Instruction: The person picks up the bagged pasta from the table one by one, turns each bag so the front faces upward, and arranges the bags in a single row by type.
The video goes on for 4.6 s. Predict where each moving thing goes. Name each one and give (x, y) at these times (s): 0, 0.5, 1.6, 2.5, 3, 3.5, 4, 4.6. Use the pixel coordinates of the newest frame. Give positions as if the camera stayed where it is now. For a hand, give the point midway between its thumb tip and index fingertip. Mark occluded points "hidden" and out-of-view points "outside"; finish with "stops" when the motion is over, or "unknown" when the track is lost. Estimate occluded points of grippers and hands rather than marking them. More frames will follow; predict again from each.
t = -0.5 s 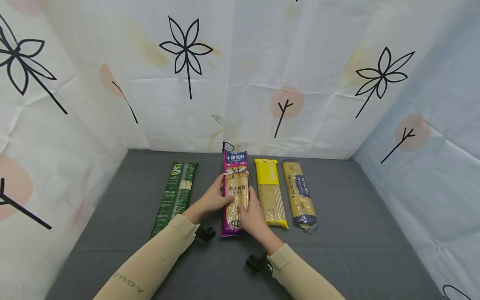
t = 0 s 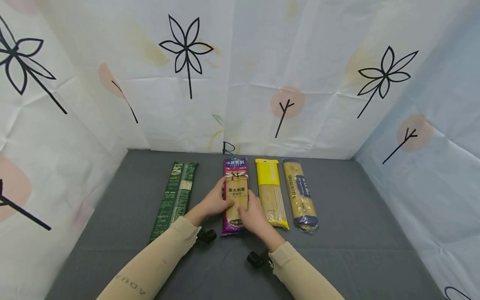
green spaghetti bag with red label: (174, 202) (174, 202) (174, 202) (174, 202) (175, 205) (176, 208) (177, 212) (181, 209)
left hand: (229, 188) (228, 194) (227, 195) (188, 169) (183, 169) (183, 173) (183, 173) (179, 163)
right hand: (244, 198) (241, 202) (242, 202) (205, 203) (190, 212) (185, 219) (179, 226) (184, 219)

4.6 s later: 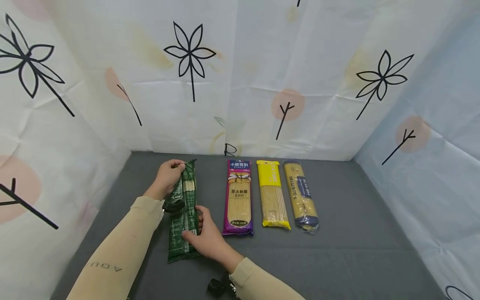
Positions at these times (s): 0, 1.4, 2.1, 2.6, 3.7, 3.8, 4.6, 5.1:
green spaghetti bag with red label: (184, 209) (211, 189) (217, 179) (216, 178) (214, 177) (216, 180) (211, 196) (201, 201)
left hand: (182, 164) (196, 152) (200, 155) (199, 159) (192, 153) (192, 154) (200, 172) (197, 177)
right hand: (187, 218) (220, 194) (224, 194) (222, 200) (226, 198) (227, 197) (217, 207) (205, 212)

